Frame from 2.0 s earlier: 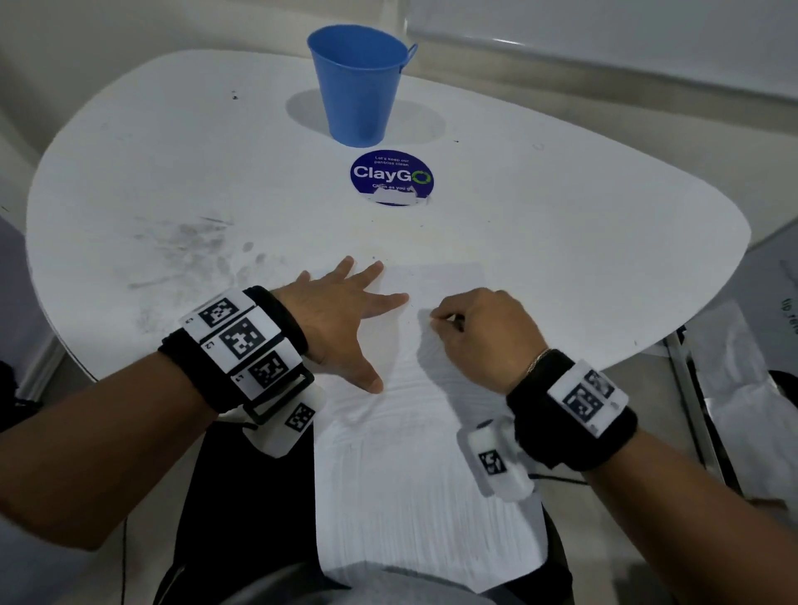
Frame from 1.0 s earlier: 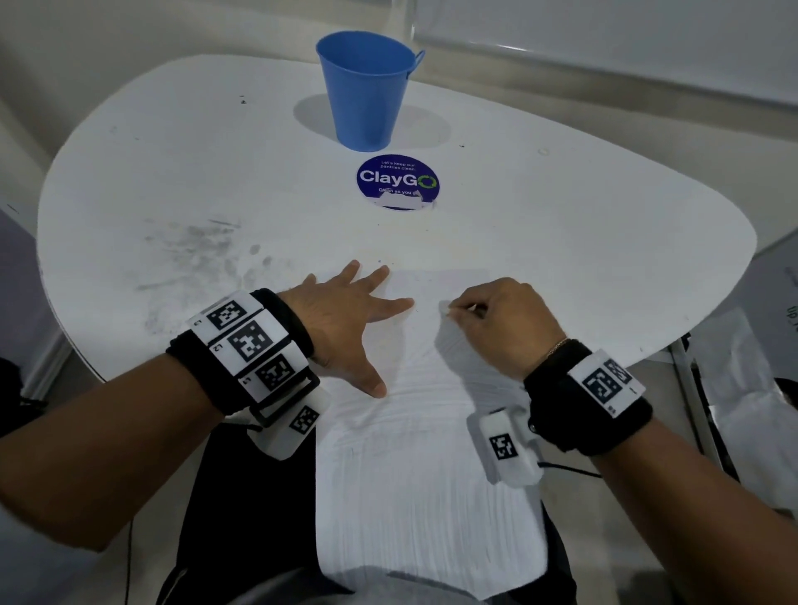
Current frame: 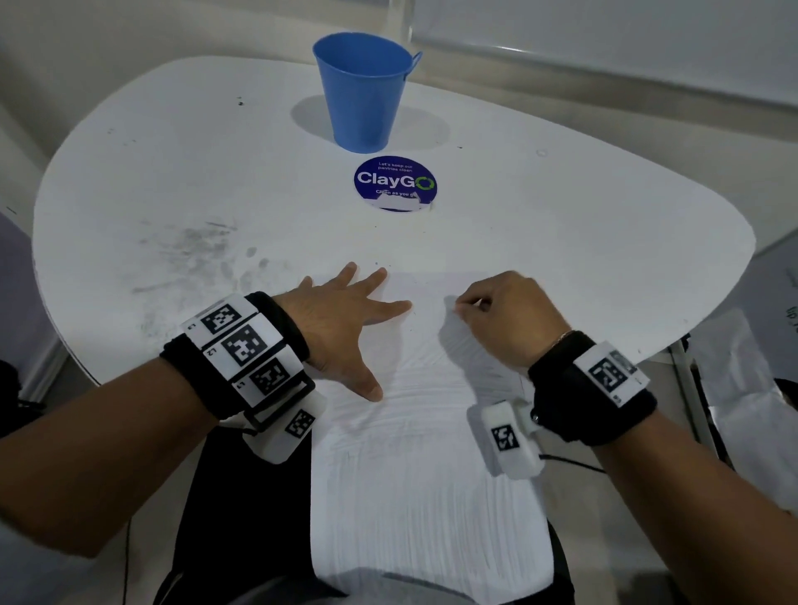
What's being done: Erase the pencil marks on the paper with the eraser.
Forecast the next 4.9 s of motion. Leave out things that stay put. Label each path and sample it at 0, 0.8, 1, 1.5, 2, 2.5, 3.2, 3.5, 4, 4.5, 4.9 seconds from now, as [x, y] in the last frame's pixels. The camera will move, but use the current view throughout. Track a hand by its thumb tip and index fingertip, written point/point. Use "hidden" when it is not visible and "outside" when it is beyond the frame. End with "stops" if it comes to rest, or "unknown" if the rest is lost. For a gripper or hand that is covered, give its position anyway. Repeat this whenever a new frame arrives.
small white eraser: [456, 306] [412, 330] [422, 322] [433, 295] [430, 331] [440, 320] [469, 311] [469, 305] [469, 305] [461, 320] [475, 306]
left hand: [383, 395]/[410, 296] [382, 393]/[407, 291] [381, 394]/[406, 292] [381, 395]/[406, 291] [381, 394]/[408, 292] [386, 392]/[414, 299] [403, 386]/[420, 295] stops
right hand: [458, 303]/[451, 315] [420, 324]/[414, 335] [427, 317]/[422, 330] [435, 292]/[427, 303] [434, 327]/[430, 334] [453, 317]/[442, 323] [473, 309]/[463, 316] [473, 300]/[466, 310] [476, 303]/[468, 310] [471, 315]/[462, 325] [483, 301]/[471, 309]

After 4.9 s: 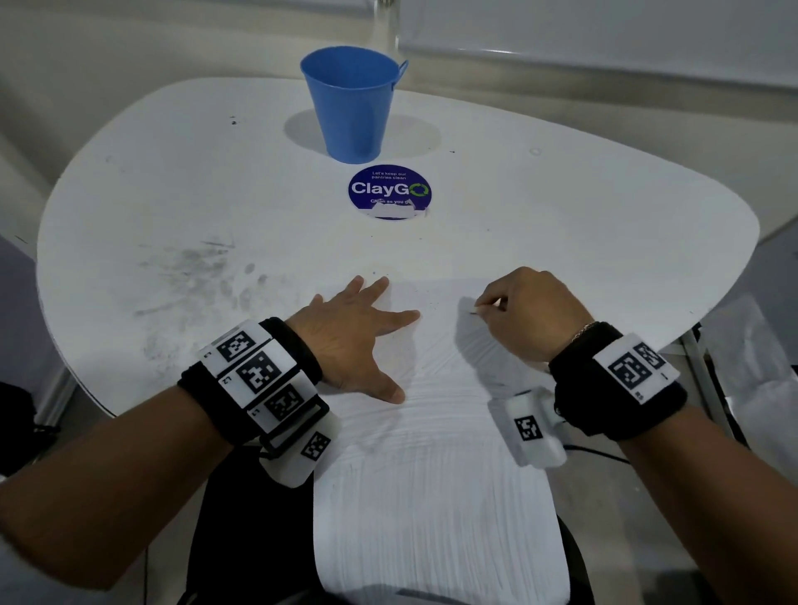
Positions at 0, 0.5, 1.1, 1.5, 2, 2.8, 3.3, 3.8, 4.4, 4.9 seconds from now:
small white eraser: [474, 311] [469, 310] [443, 326] [456, 317] [413, 351] [478, 305] [469, 319] [460, 311] [416, 356] [428, 340]
left hand: [407, 395]/[419, 303] [406, 395]/[418, 304] [407, 397]/[418, 304] [408, 396]/[419, 303] [408, 396]/[419, 303] [397, 407]/[419, 305] [401, 408]/[418, 304] [405, 406]/[418, 303] [411, 403]/[415, 299] [410, 401]/[414, 299]
right hand: [482, 305]/[471, 313] [478, 306]/[466, 314] [454, 321]/[442, 330] [464, 310]/[453, 320] [421, 345]/[418, 362] [486, 299]/[482, 304] [480, 311]/[472, 321] [466, 305]/[460, 315] [421, 354]/[416, 374] [439, 333]/[429, 344]

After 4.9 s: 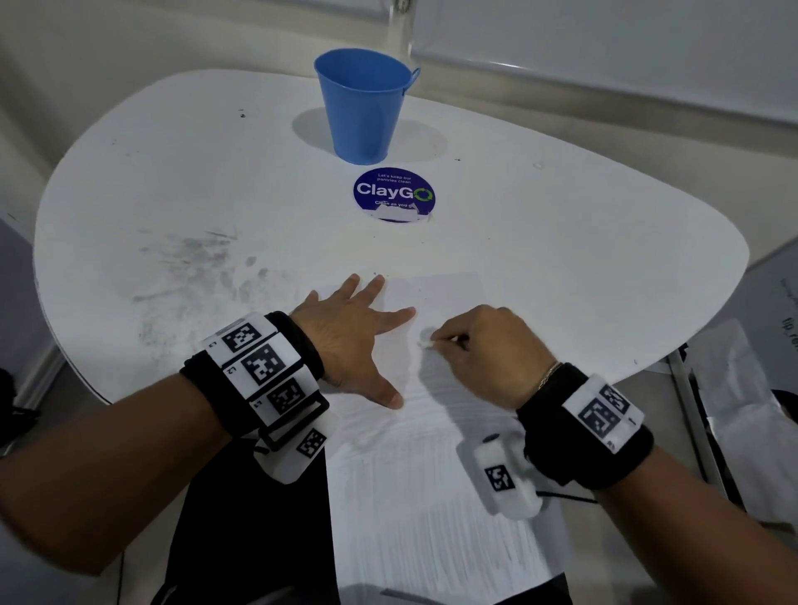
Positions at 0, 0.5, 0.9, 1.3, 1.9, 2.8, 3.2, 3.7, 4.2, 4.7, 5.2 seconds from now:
small white eraser: [426, 343] [408, 371] [413, 355] [437, 336] [438, 334] [448, 329] [456, 328] [447, 335] [454, 333] [455, 321] [471, 321]
right hand: [437, 336]/[426, 346] [416, 366]/[408, 381] [422, 347]/[411, 357] [443, 332]/[434, 344] [449, 330]/[439, 338] [458, 322]/[451, 333] [460, 325]/[454, 337] [456, 330]/[448, 339] [464, 332]/[453, 342] [463, 318]/[453, 328] [484, 320]/[477, 334]

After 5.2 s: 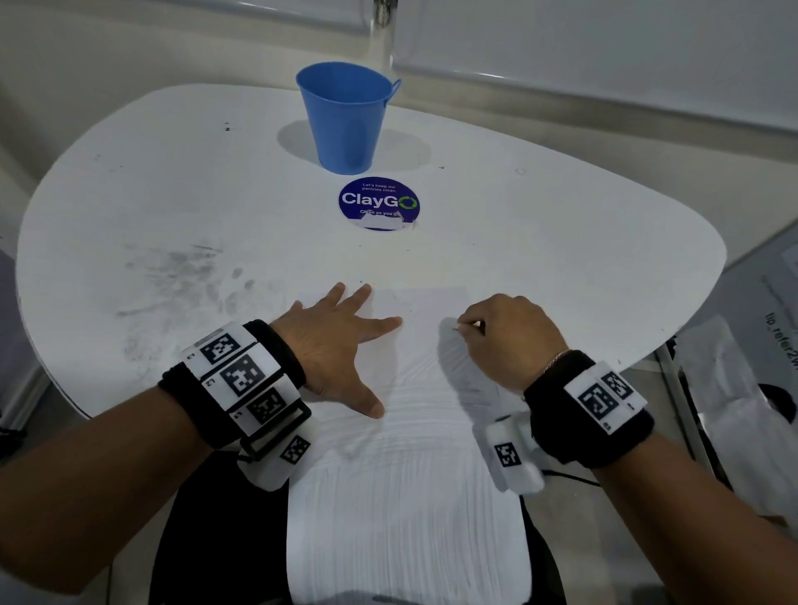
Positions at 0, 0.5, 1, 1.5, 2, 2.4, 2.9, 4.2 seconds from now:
small white eraser: [456, 326] [453, 332] [432, 342] [424, 342] [426, 345] [419, 343] [418, 344] [380, 382]
left hand: [385, 412]/[400, 311] [385, 412]/[400, 310] [388, 406]/[414, 320] [390, 410]/[410, 318] stops
right hand: [469, 324]/[462, 338] [464, 332]/[458, 345] [438, 339]/[433, 353] [433, 338]/[424, 347] [434, 341]/[427, 352] [431, 338]/[424, 350] [421, 340]/[416, 348] [396, 372]/[379, 387]

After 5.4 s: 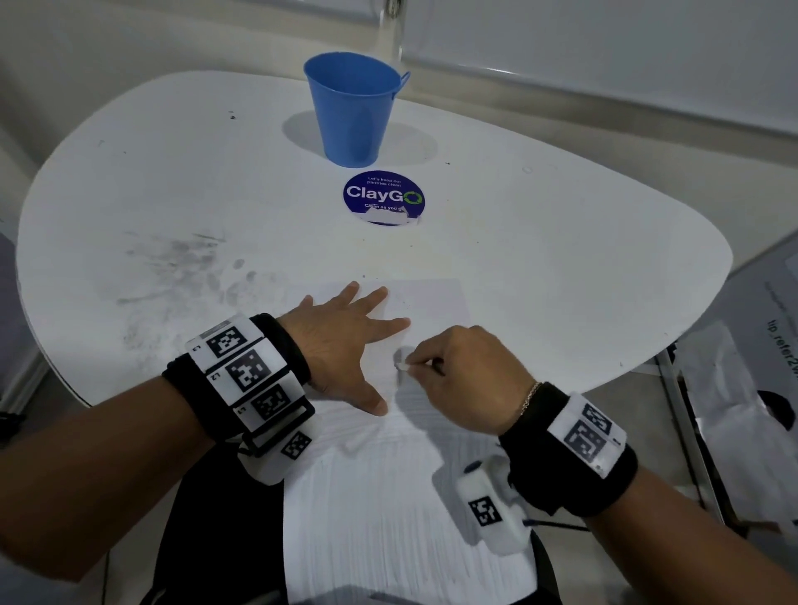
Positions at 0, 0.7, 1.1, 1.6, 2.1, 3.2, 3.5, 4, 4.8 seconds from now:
small white eraser: [404, 365] [420, 353] [449, 324] [446, 332] [458, 327] [455, 328] [453, 330] [458, 323] [443, 344]
right hand: [414, 362]/[407, 375] [431, 348]/[421, 356] [457, 322]/[447, 329] [458, 329]/[447, 338] [464, 321]/[455, 329] [460, 325]/[451, 328] [460, 326]/[450, 332] [466, 320]/[455, 326] [454, 341]/[443, 349]

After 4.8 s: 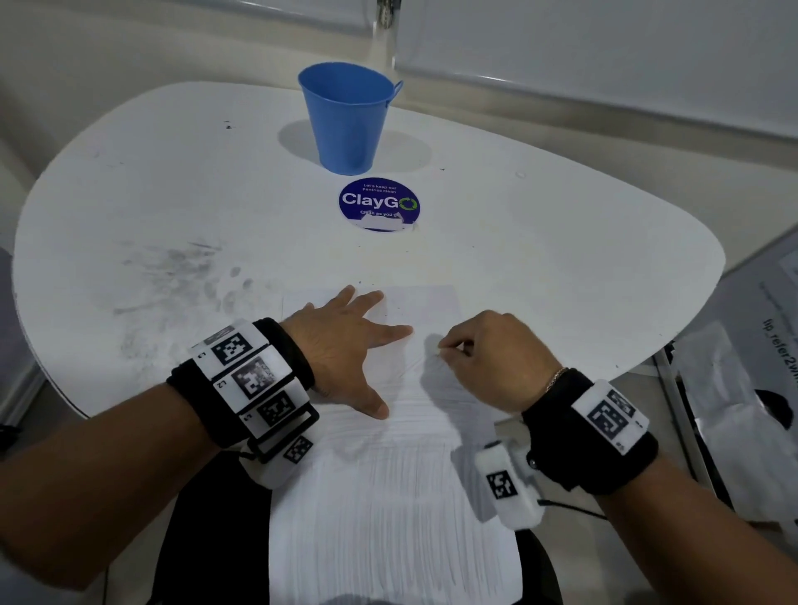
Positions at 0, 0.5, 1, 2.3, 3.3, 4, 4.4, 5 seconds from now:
small white eraser: [439, 349] [442, 350] [460, 331] [407, 375] [407, 365] [416, 359] [384, 383] [392, 378]
right hand: [450, 345]/[439, 354] [450, 346]/[440, 356] [469, 330]/[457, 337] [419, 370]/[409, 379] [416, 357]/[402, 358] [420, 357]/[407, 363] [398, 376]/[381, 385] [404, 369]/[391, 379]

